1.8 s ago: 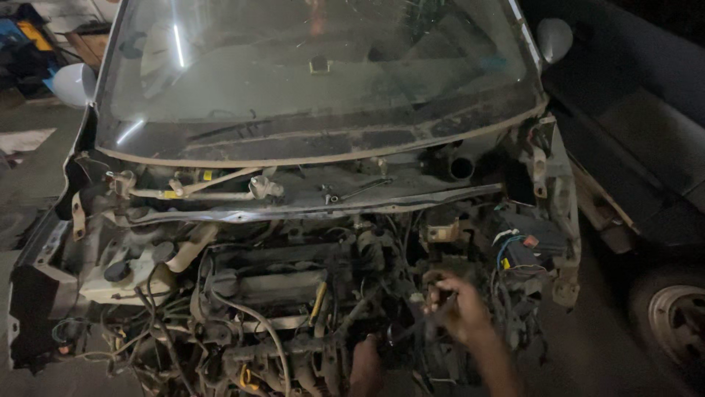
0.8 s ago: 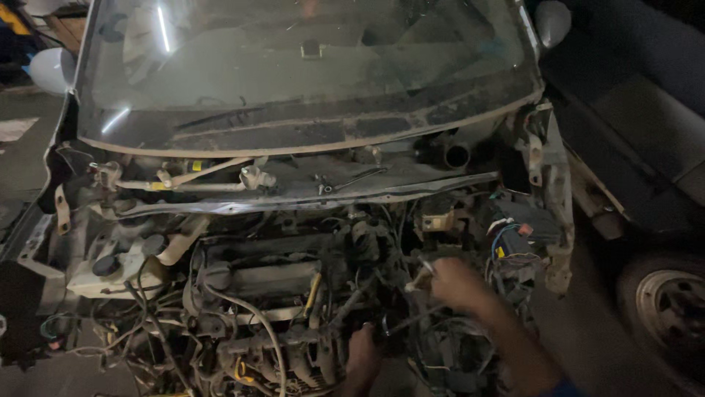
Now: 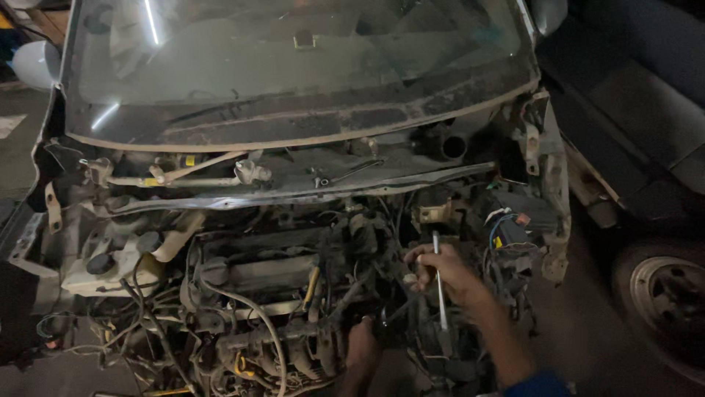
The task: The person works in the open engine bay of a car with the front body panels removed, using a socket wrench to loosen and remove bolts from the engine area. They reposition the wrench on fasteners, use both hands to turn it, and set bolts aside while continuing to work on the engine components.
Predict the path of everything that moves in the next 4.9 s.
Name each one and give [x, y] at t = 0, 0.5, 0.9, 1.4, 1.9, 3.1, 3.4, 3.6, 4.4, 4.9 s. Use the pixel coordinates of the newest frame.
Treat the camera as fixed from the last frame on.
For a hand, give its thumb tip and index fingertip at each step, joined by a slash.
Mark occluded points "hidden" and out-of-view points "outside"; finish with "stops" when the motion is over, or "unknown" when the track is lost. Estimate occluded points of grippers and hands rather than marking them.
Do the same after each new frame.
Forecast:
chrome T-handle socket wrench: [427, 287] [440, 306] [462, 292] [463, 314] [453, 300] [441, 287] [447, 292] [459, 299] [483, 337] [487, 335]
left hand: [372, 326]/[373, 324] [393, 328]/[393, 326] [402, 320]/[403, 327] [403, 338]/[403, 332] [406, 343]/[399, 334] [393, 321]/[391, 309] [392, 330]/[385, 313] [394, 328]/[390, 315] [411, 351]/[403, 339] [409, 359]/[407, 347]
right hand: [420, 258]/[408, 261] [461, 281]/[452, 264] [457, 266]/[442, 265] [480, 288]/[465, 274] [447, 275]/[433, 276] [462, 256]/[455, 242] [470, 261]/[456, 254] [476, 269]/[462, 264] [493, 304]/[486, 312] [519, 306]/[503, 298]

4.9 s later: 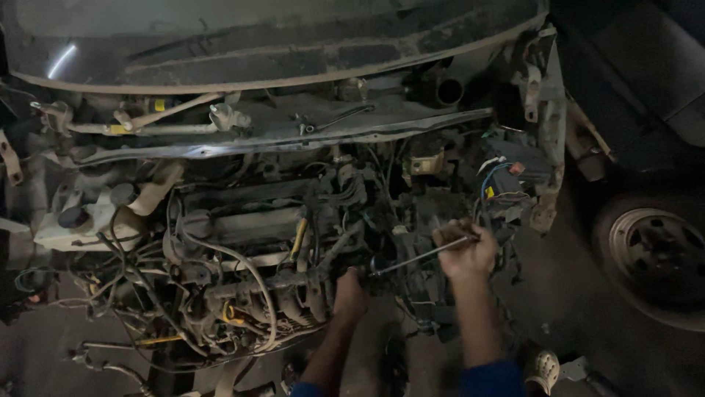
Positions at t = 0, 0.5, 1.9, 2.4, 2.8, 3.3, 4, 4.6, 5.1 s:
chrome T-handle socket wrench: [435, 251] [422, 235] [427, 237] [426, 220] [421, 227] [427, 231] [433, 230] [421, 227] [423, 223]
left hand: [365, 279]/[365, 269] [365, 269]/[359, 259] [364, 261]/[357, 250] [363, 259]/[360, 248] [367, 252]/[359, 241] [368, 263]/[363, 255] [371, 265]/[368, 259] [369, 261]/[362, 253] [364, 251]/[356, 242]
right hand: [468, 224]/[454, 216] [453, 206]/[450, 191] [438, 219]/[416, 211] [467, 197]/[460, 189] [437, 196]/[426, 193] [454, 202]/[443, 192] [463, 214]/[455, 197] [457, 204]/[453, 187] [441, 198]/[422, 197]

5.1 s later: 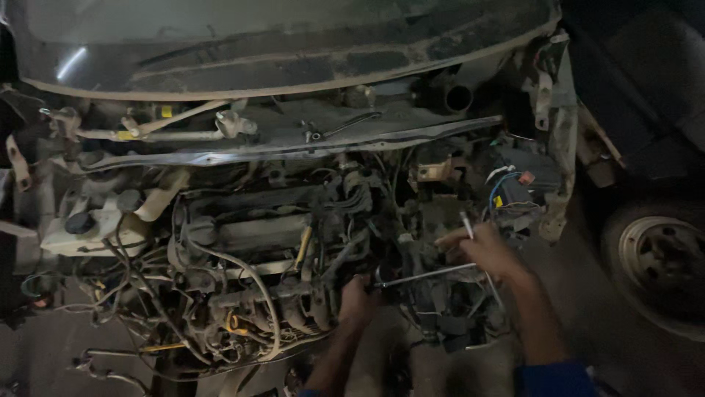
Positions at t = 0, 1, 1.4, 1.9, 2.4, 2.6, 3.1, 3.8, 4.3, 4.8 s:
chrome T-handle socket wrench: [445, 270] [452, 278] [470, 315] [479, 299] [473, 278] [479, 270] [471, 286] [485, 288] [489, 283] [466, 263]
left hand: [379, 292]/[370, 280] [383, 297]/[378, 290] [393, 328]/[387, 314] [396, 326]/[394, 320] [396, 298]/[398, 294] [403, 301]/[402, 294] [397, 302]/[390, 289] [406, 307]/[404, 297] [411, 311]/[408, 304] [399, 302]/[390, 285]
right hand: [464, 244]/[444, 241] [483, 248]/[478, 228] [489, 286]/[466, 274] [530, 277]/[524, 255] [488, 241]/[465, 229] [513, 242]/[507, 220] [485, 262]/[462, 254] [505, 260]/[489, 253] [532, 262]/[522, 244] [502, 247]/[482, 231]

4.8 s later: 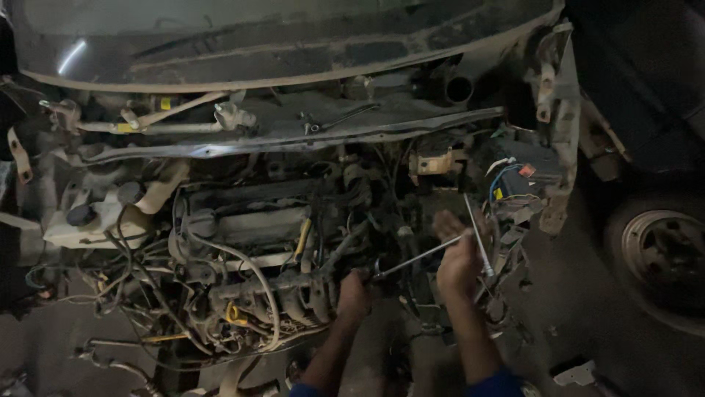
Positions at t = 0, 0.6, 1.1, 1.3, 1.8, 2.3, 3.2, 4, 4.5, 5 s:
chrome T-handle socket wrench: [438, 247] [440, 239] [435, 249] [438, 262] [475, 290] [527, 280] [517, 263] [517, 267] [485, 237] [463, 191]
long metal bolt: hidden hidden hidden hidden hidden hidden [408, 245] [415, 258] [324, 108] hidden
left hand: [377, 288]/[368, 272] [384, 269]/[381, 260] [379, 278]/[384, 263] [379, 281]/[381, 269] [401, 300]/[391, 287] [419, 287]/[414, 281] [413, 242]/[412, 229] [414, 255]/[414, 247] [328, 118]/[335, 106] [279, 50]/[279, 49]
right hand: [474, 229]/[456, 214] [454, 230]/[450, 219] [439, 242]/[434, 240] [459, 259]/[445, 243] [500, 268]/[483, 262] [569, 267]/[550, 258] [549, 249]/[532, 244] [543, 251]/[532, 248] [490, 234]/[481, 231] [482, 185]/[475, 185]

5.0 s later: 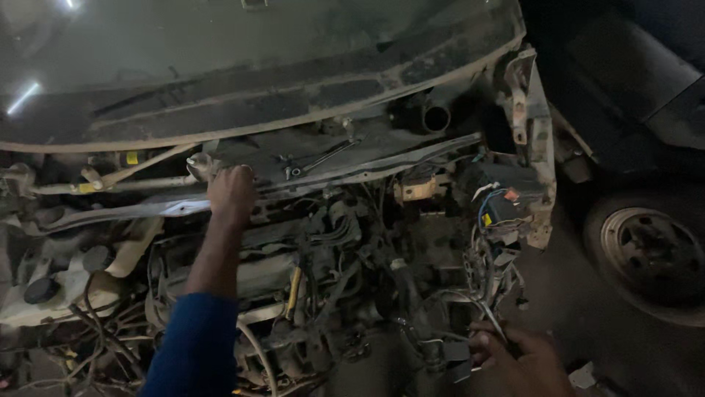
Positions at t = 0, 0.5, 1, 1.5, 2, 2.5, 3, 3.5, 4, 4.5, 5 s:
chrome T-handle socket wrench: [465, 340] [440, 359] [430, 371] [416, 353] [424, 350] [409, 369] outside [445, 387] [429, 394] outside outside
yellow-handled pliers: [293, 292] [293, 292] [293, 292] [293, 292] [293, 292] [293, 292] [322, 315] [251, 233] [247, 232] [259, 235] [259, 235]
left hand: [250, 184]/[250, 182] [246, 209]/[243, 205] [284, 198]/[272, 195] [284, 200]/[274, 201] [257, 300]/[251, 299] [280, 329]/[281, 329] [348, 361]/[319, 331] [255, 251]/[237, 230] [229, 271]/[223, 250] [244, 383]/[243, 370] [243, 364]/[239, 358]
right hand: [485, 337]/[476, 328] [460, 360]/[453, 351] [454, 372]/[450, 363] [455, 357]/[448, 348] [473, 350]/[466, 342] [458, 372]/[450, 362] outside outside/[498, 385] outside/[472, 390] outside outside

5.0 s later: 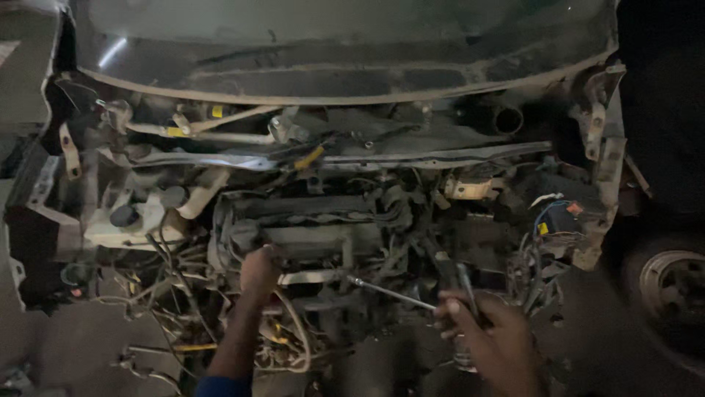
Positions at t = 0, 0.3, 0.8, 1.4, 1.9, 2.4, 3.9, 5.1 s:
chrome T-handle socket wrench: [419, 303] [319, 268] [244, 228] [264, 207] [260, 201] [259, 198] [243, 189] [235, 186]
left hand: [282, 257]/[277, 251] [255, 258]/[254, 261] [252, 257]/[245, 250] [268, 250]/[258, 245] [264, 250]/[258, 245] [263, 248]/[264, 245] [263, 172]/[263, 173] [257, 139]/[247, 148]
right hand: [458, 303]/[448, 294] [332, 247]/[330, 251] [239, 193]/[242, 208] [244, 174]/[245, 190] [243, 163]/[246, 182] [237, 161]/[245, 178] [315, 271]/[319, 259] [331, 254]/[346, 231]

